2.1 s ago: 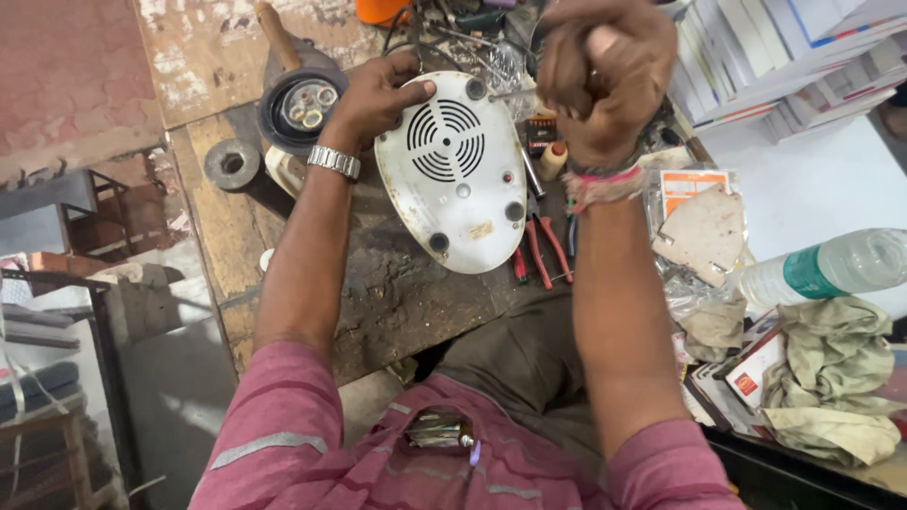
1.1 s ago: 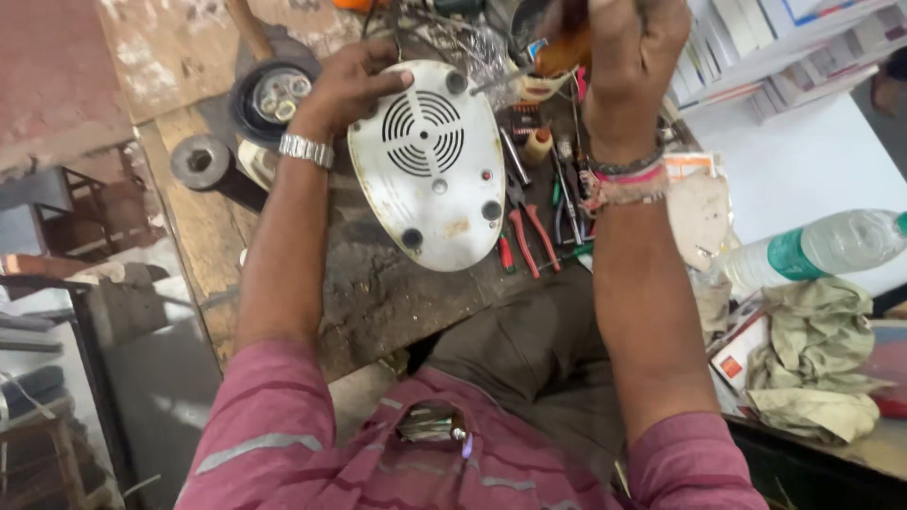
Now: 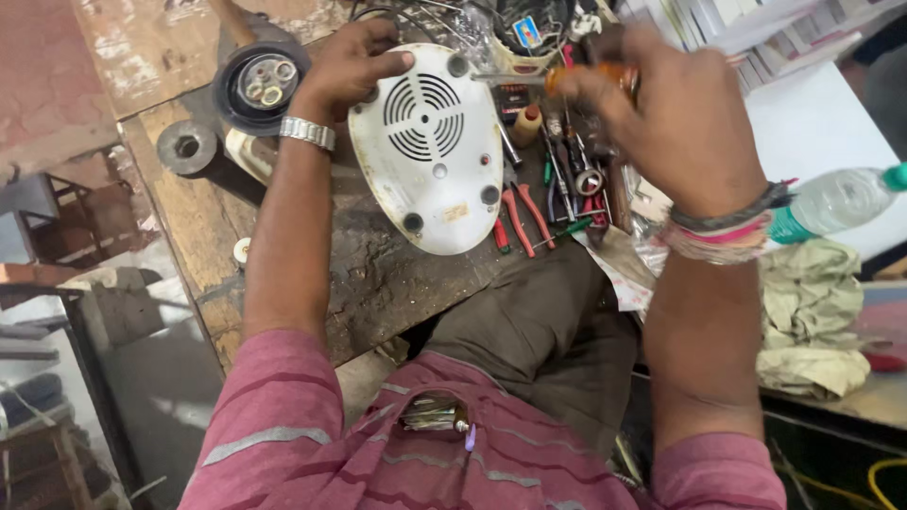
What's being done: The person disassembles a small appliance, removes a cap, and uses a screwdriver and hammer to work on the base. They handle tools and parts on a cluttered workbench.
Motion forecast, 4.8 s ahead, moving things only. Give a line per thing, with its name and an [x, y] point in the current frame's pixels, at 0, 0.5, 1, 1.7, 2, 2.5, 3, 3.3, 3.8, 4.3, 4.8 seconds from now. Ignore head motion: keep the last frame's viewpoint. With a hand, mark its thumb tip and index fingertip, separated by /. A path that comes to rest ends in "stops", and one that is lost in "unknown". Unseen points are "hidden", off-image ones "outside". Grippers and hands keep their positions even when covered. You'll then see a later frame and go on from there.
white oval mixer grinder base: [427, 147] [432, 141] [431, 138] [432, 137] [433, 141] [429, 138] [427, 143] [424, 137] [423, 129] [452, 158] [467, 157]
small amber-handled screwdriver: [574, 78] [577, 198] [552, 202] stops
long black-handled screwdriver: hidden [578, 134] [578, 134] [580, 137] [583, 140] [622, 184] [589, 208] [534, 200] [533, 166] [543, 184] [598, 97]
left hand: [410, 63]/[409, 50] [408, 54]/[410, 43] [411, 49]/[415, 32] [407, 51]/[412, 37] [411, 54]/[413, 40] [403, 52]/[411, 36] [405, 57]/[413, 35] [396, 47]/[399, 38] [382, 46]/[381, 48] [424, 75]/[422, 47] [459, 16]/outside
right hand: [580, 76]/[605, 44] [579, 217]/[587, 200] [573, 166]/[589, 157] [581, 162]/[603, 143] [570, 169]/[612, 142] [640, 220]/[646, 213] [612, 238]/[615, 217] [553, 228]/[545, 204] [548, 206]/[545, 175] [571, 216]/[567, 199] [613, 126]/[644, 100]

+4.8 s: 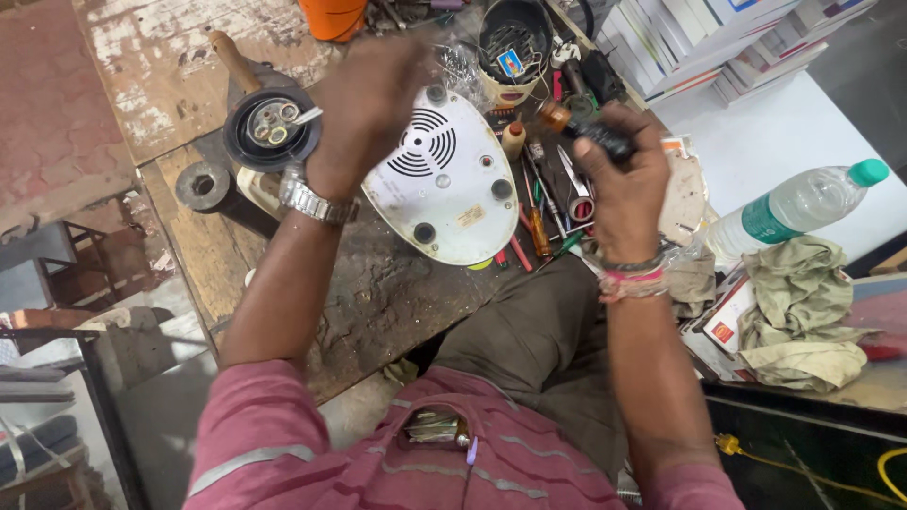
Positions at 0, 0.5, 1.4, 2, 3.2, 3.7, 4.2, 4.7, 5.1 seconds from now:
long black-handled screwdriver: [554, 116] [529, 122] [541, 124] [526, 137] [523, 133] [529, 131] [519, 137] [516, 153] [523, 141]
left hand: [425, 57]/[422, 35] [466, 132]/[472, 114] [470, 139]/[478, 121] [455, 154]/[463, 136] [522, 166]/[523, 153] [499, 125]/[504, 103] [456, 91]/[442, 89] stops
right hand: [578, 142]/[603, 116] [563, 132]/[574, 111] [575, 135]/[586, 118] [555, 140]/[563, 118] [530, 132]/[540, 62] [520, 101]/[532, 45] [501, 56]/[495, 92] [520, 79]/[486, 63] [530, 58]/[516, 40]

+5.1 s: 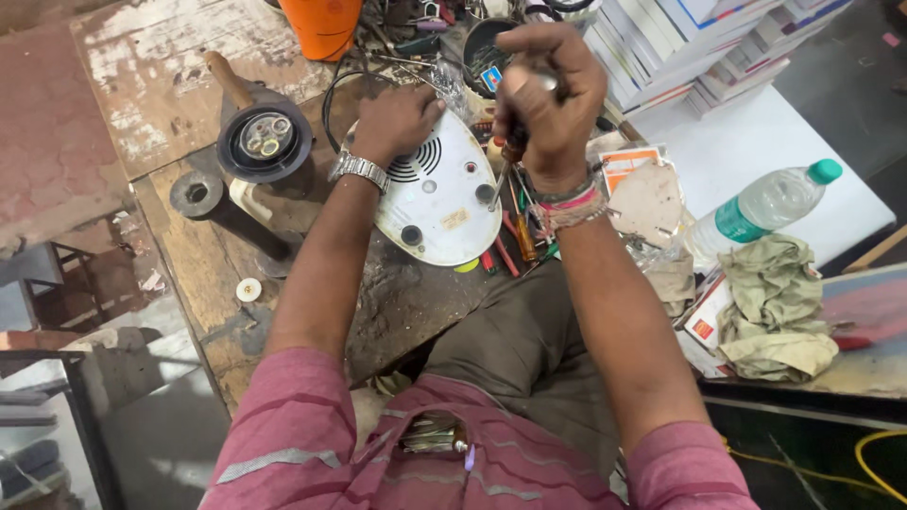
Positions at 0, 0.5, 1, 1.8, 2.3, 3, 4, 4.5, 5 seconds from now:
white oval mixer grinder base: [428, 180] [429, 182] [429, 186] [429, 186] [429, 186] [437, 189] [436, 186] [445, 181] [455, 169]
long black-handled screwdriver: [512, 150] [509, 149] [508, 148] [507, 146] [517, 127] [604, 187] [613, 185] [625, 188] [656, 167]
left hand: [441, 103]/[431, 99] [448, 118]/[443, 86] [508, 189]/[515, 169] [512, 197]/[514, 185] [504, 206]/[505, 191] [505, 227]/[508, 207] [501, 225]/[504, 217] [521, 191]/[521, 181] [502, 204]/[507, 167]
right hand: [518, 72]/[504, 55] [499, 128]/[507, 91] [515, 133]/[490, 90] [506, 130]/[473, 74] [500, 143]/[548, 65] [590, 190]/[642, 158] [596, 188]/[661, 144] [612, 187]/[673, 156] [638, 168]/[692, 136]

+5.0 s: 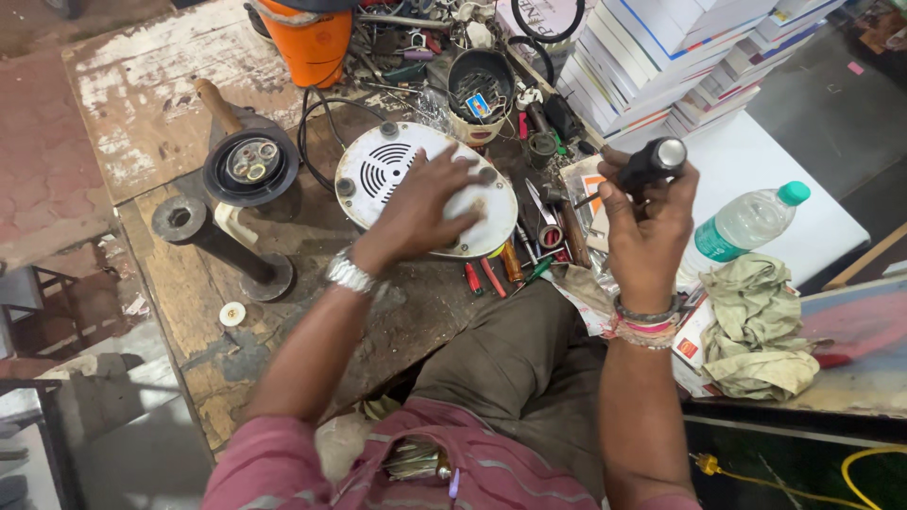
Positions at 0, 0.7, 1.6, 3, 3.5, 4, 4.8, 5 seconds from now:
white oval mixer grinder base: [425, 190] [431, 166] [418, 177] [414, 174] [420, 178] stops
long black-handled screwdriver: [621, 181] [610, 146] [499, 159] [486, 154] [493, 151] stops
left hand: [480, 223]/[483, 187] [471, 235]/[476, 192] [468, 243]/[484, 207] [482, 221]/[476, 208] [484, 229]/[478, 212] [484, 231]/[479, 216] stops
right hand: [604, 183]/[651, 151] [583, 155]/[706, 106] [487, 168]/[535, 90] [475, 72]/[479, 74] [478, 65]/[475, 62] [491, 68]/[483, 55] [484, 61]/[483, 57] [492, 65]/[485, 49]

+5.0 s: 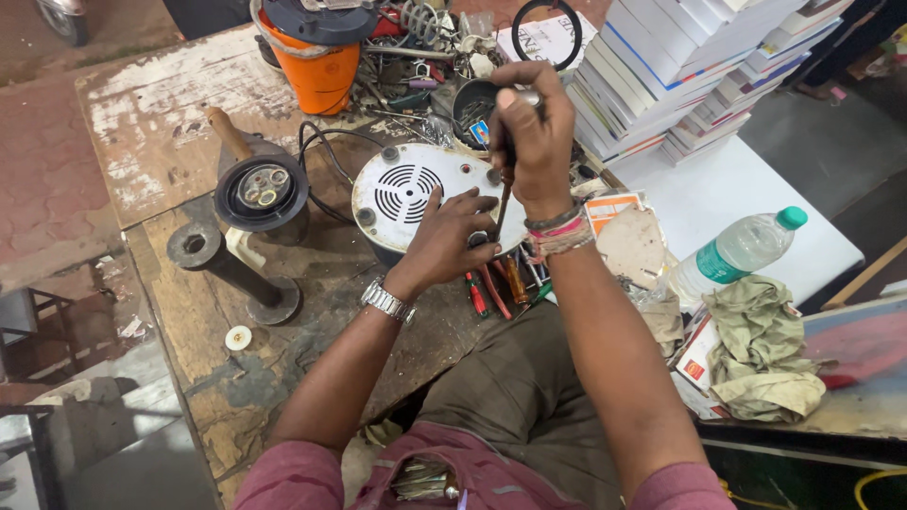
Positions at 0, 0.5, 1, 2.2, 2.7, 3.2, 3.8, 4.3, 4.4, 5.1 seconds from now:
white oval mixer grinder base: [439, 203] [440, 204] [444, 201] [441, 203] [441, 195] [444, 207] [442, 186] [420, 191] stops
long black-handled screwdriver: [509, 170] [628, 180] [554, 244] [543, 243] [554, 236] [652, 207] [522, 176] [449, 192] stops
left hand: [494, 251]/[490, 237] [495, 251]/[492, 243] [498, 254]/[493, 244] [494, 254]/[491, 246] [500, 250]/[492, 238] [378, 266]/[401, 207] [468, 262]/[443, 221] [432, 235]/[439, 215] [442, 236]/[449, 221] [446, 238]/[454, 227]
right hand: [506, 90]/[499, 73] [628, 161]/[658, 138] [543, 247]/[559, 231] [532, 250]/[550, 232] [543, 242]/[569, 223] [639, 206]/[747, 169] [501, 179]/[583, 109] [430, 207]/[472, 132] [426, 203]/[463, 128] [420, 196]/[455, 122]

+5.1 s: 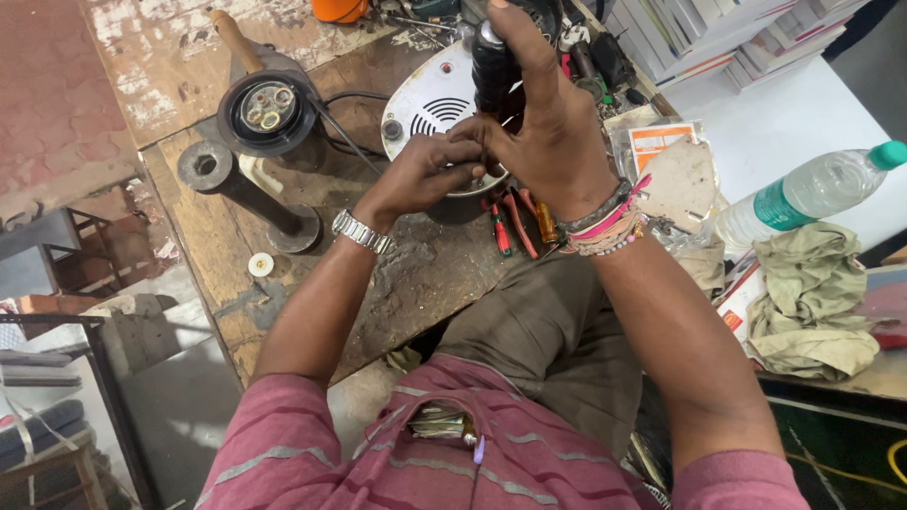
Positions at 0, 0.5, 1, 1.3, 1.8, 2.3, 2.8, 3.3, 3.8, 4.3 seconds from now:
white oval mixer grinder base: [456, 118] [456, 129] [462, 124] [461, 121] [478, 127] [487, 135] [485, 136] [490, 141] [487, 144] [475, 148]
long black-handled screwdriver: [489, 113] [481, 111] [480, 110] [498, 71] [425, 44] [419, 62] [398, 68] [387, 49] [352, 41] [384, 74]
left hand: [481, 174]/[490, 162] [476, 181]/[483, 168] [476, 184]/[482, 169] [430, 155]/[381, 95] [437, 174]/[405, 108] [439, 188]/[409, 118] [437, 186]/[404, 120] [437, 189]/[400, 129] stops
right hand: [457, 121]/[510, 20] [452, 124]/[487, 20] [463, 122]/outside [486, 74]/outside [413, 46]/outside [415, 71]/outside [398, 77]/outside outside outside [341, 40]/[360, 25]

